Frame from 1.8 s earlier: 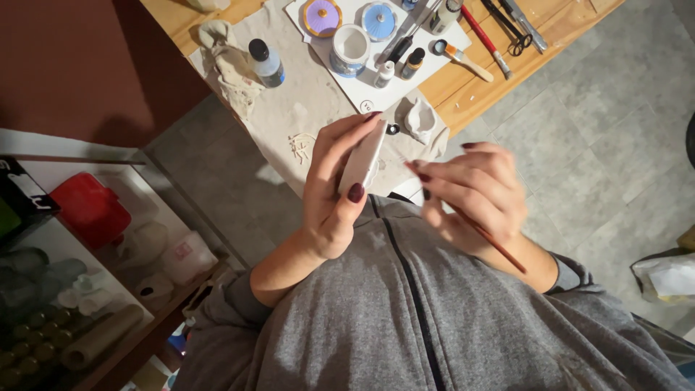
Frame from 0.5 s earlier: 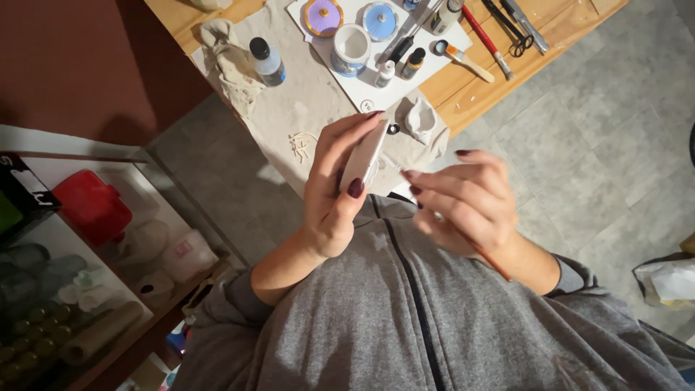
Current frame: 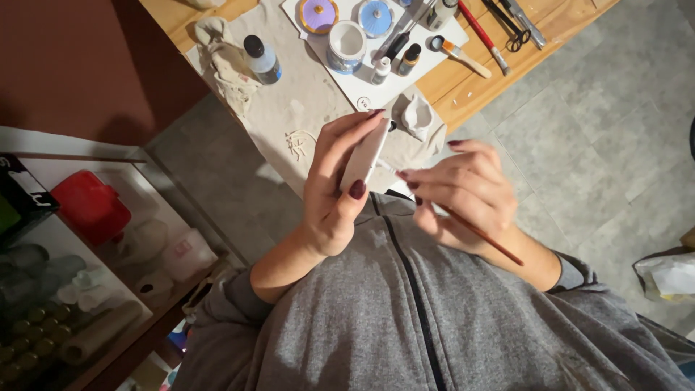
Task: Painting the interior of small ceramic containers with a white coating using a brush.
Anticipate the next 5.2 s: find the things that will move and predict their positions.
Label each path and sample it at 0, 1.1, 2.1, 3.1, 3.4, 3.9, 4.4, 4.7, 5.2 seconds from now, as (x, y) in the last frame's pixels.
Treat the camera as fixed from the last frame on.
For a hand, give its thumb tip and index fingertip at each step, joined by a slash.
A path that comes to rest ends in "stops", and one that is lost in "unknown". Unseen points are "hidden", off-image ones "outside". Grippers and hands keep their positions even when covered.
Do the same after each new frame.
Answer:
small white ribbed shell dish: (366, 156) (358, 164) (353, 165) (350, 164) (349, 165) (350, 167) (350, 169) (349, 163) (352, 154)
thin orange-handled paintbrush: (453, 214) (439, 214) (448, 172) (444, 194) (442, 194) (443, 199) (443, 201) (442, 215) (424, 218)
left hand: (361, 182)/(369, 122) (329, 173)/(358, 119) (312, 180)/(344, 120) (318, 178)/(345, 120) (319, 182)/(344, 118) (319, 180)/(346, 122) (320, 184)/(346, 124) (328, 180)/(341, 118) (348, 182)/(341, 120)
right hand: (415, 194)/(421, 183) (405, 201)/(418, 186) (428, 166)/(424, 159) (421, 176)/(422, 172) (417, 182)/(418, 175) (415, 184)/(416, 179) (416, 185)/(418, 180) (413, 196)/(422, 188) (390, 204)/(396, 188)

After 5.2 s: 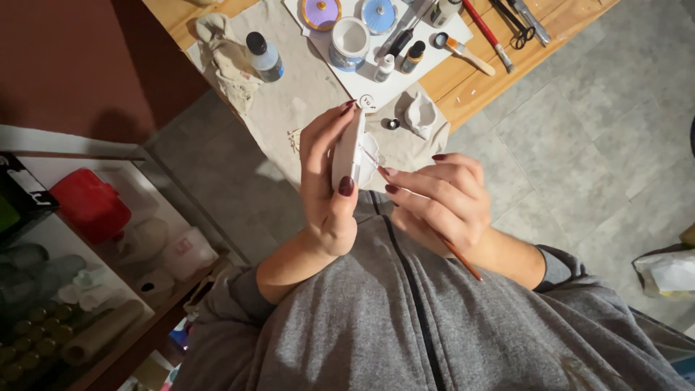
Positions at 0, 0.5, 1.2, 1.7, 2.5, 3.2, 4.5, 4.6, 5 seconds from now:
small white ribbed shell dish: (350, 152) (354, 154) (361, 154) (369, 156) (314, 163) (305, 154) (273, 118) (273, 120) (282, 114)
thin orange-handled paintbrush: (424, 216) (424, 219) (444, 225) (437, 222) (563, 142) (571, 111) (517, 112) (517, 112) (527, 119)
left hand: (346, 181)/(339, 117) (351, 180)/(346, 120) (353, 180)/(350, 120) (360, 187)/(354, 122) (271, 154)/(329, 106) (275, 128)/(333, 93) (258, 84)/(320, 72) (261, 87)/(320, 75) (258, 92)/(312, 78)
right hand: (390, 202)/(395, 186) (390, 198)/(394, 189) (399, 212)/(403, 207) (397, 200)/(403, 189) (569, 137)/(557, 127) (582, 103)/(571, 110) (525, 103)/(518, 109) (526, 103)/(518, 114) (534, 110)/(527, 114)

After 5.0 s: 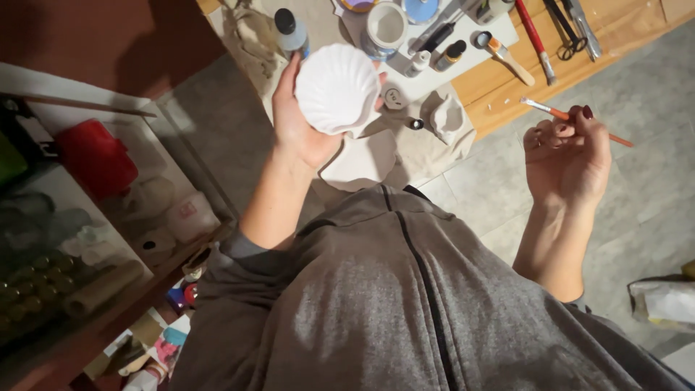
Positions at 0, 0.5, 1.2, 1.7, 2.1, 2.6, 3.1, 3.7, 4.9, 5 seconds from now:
small white ribbed shell dish: (338, 89) (350, 84) (356, 72) stops
white fan-shaped leaf dish: (361, 161) (361, 161) (361, 161) (361, 161) (378, 149) (370, 155) (388, 111) (441, 75) (390, 170) (376, 155)
thin orange-handled paintbrush: (577, 122) (584, 145) (536, 161) (537, 173) (494, 156) (430, 156) (468, 126) (500, 106) (563, 94) (573, 106)
left hand: (295, 54)/(355, 46) (312, 65)/(322, 71) (357, 151)/(344, 117) (403, 184)/(375, 140) (379, 179)/(353, 133) (380, 183)/(367, 148) (401, 138)/(426, 109) (427, 142)/(415, 58) (360, 193)/(394, 131) (347, 174)/(376, 116)
right hand: (587, 113)/(578, 117) (595, 140)/(587, 142) (525, 157)/(528, 156) (527, 166)/(530, 168) (501, 166)/(497, 155) (415, 161)/(415, 137) (452, 117)/(440, 107) (488, 79)/(475, 69) (561, 102)/(559, 74) (563, 95)/(542, 79)

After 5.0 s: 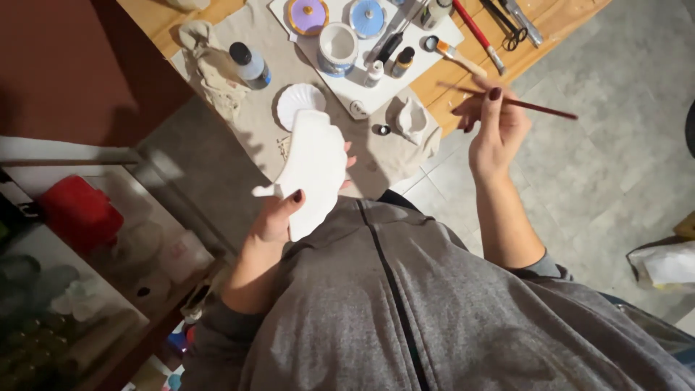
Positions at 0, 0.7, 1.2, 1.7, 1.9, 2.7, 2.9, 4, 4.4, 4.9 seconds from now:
white fan-shaped leaf dish: (314, 174) (314, 187) (310, 171) (318, 168) (321, 164) (319, 150) stops
thin orange-handled paintbrush: (507, 101) (443, 109) (437, 120) (438, 122) (437, 121) (465, 122) (492, 127) (446, 186) (468, 160) (494, 122)
small white paint bottle: (374, 73) (374, 73) (374, 73) (374, 73) (374, 73) (353, 90) (362, 87) (364, 129) (363, 131) (350, 113)
left hand: (301, 194)/(326, 137) (307, 190)/(308, 187) (299, 189)/(316, 173) (326, 190)/(340, 188) (332, 190)/(342, 185) (361, 105)/(348, 83) (362, 109)/(360, 91) (353, 123)/(359, 113) (348, 126)/(354, 110) (354, 122)/(345, 99)
right hand: (496, 92)/(476, 80) (430, 105)/(424, 103) (423, 117)/(419, 116) (422, 119)/(418, 118) (421, 117)/(417, 116) (453, 122)/(457, 116) (490, 128)/(482, 123) (426, 172)/(427, 167) (455, 152)/(446, 149) (506, 118)/(492, 118)

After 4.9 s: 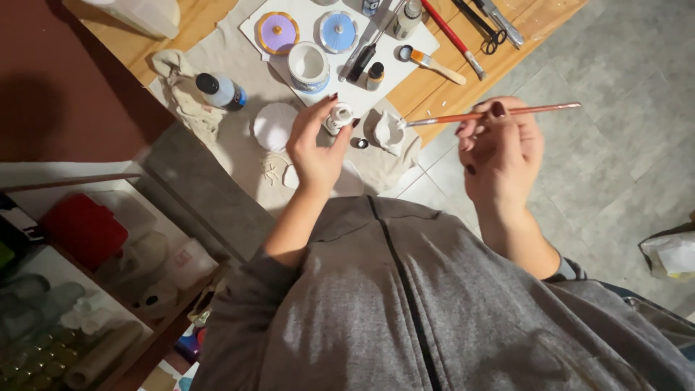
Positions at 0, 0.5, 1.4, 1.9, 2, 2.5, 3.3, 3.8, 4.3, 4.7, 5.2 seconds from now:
white fan-shaped leaf dish: (295, 177) (295, 177) (309, 178) (316, 213) (319, 235) (357, 263) (345, 300) (347, 296) (354, 285) (355, 294) (352, 301)
thin orange-handled paintbrush: (489, 114) (482, 139) (343, 153) (402, 143) (406, 141) (521, 135) (424, 257) (423, 258) (429, 261) (425, 260) (428, 254)
small white paint bottle: (339, 117) (322, 105) stops
left hand: (345, 125)/(333, 103) (341, 106)/(324, 88) (334, 201)/(324, 206) (344, 218)/(350, 182) (359, 219)/(364, 188) (382, 231)/(386, 191) (390, 245)/(393, 202) (390, 243)/(394, 206) (383, 243)/(393, 213) (383, 241)/(394, 209) (390, 244)/(400, 215)
right hand: (501, 109)/(487, 110) (470, 135)/(479, 133) (343, 195)/(334, 160) (360, 209)/(376, 155) (369, 218)/(379, 157) (516, 129)/(506, 121) (399, 249)/(401, 242) (396, 246)/(392, 239) (401, 246)/(398, 241) (401, 250)/(401, 245) (398, 247)/(402, 239)

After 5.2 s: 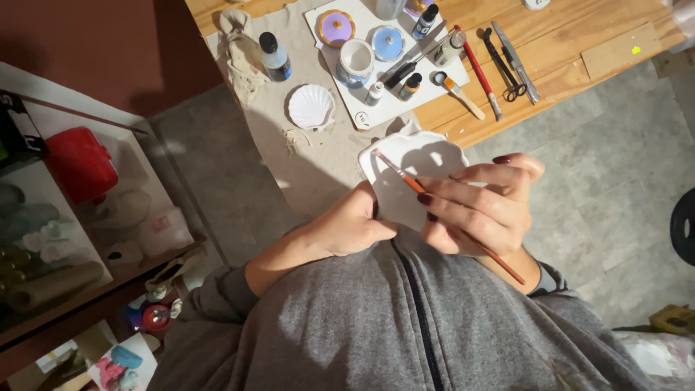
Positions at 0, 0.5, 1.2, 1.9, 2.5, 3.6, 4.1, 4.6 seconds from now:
thin orange-handled paintbrush: (450, 217) (443, 220) (457, 215) (463, 218) (466, 217) (475, 220) stops
left hand: (406, 224)/(423, 199) (403, 227)/(420, 197) (398, 229)/(418, 202) (395, 229)/(417, 199) (395, 230)/(416, 200) (396, 227)/(409, 189) stops
right hand: (423, 208)/(430, 198) (421, 213)/(429, 201) (428, 213)/(437, 194) (435, 214)/(444, 197) (437, 209)/(448, 193) (449, 209)/(453, 197) (448, 207)/(456, 197) (445, 208)/(452, 193)

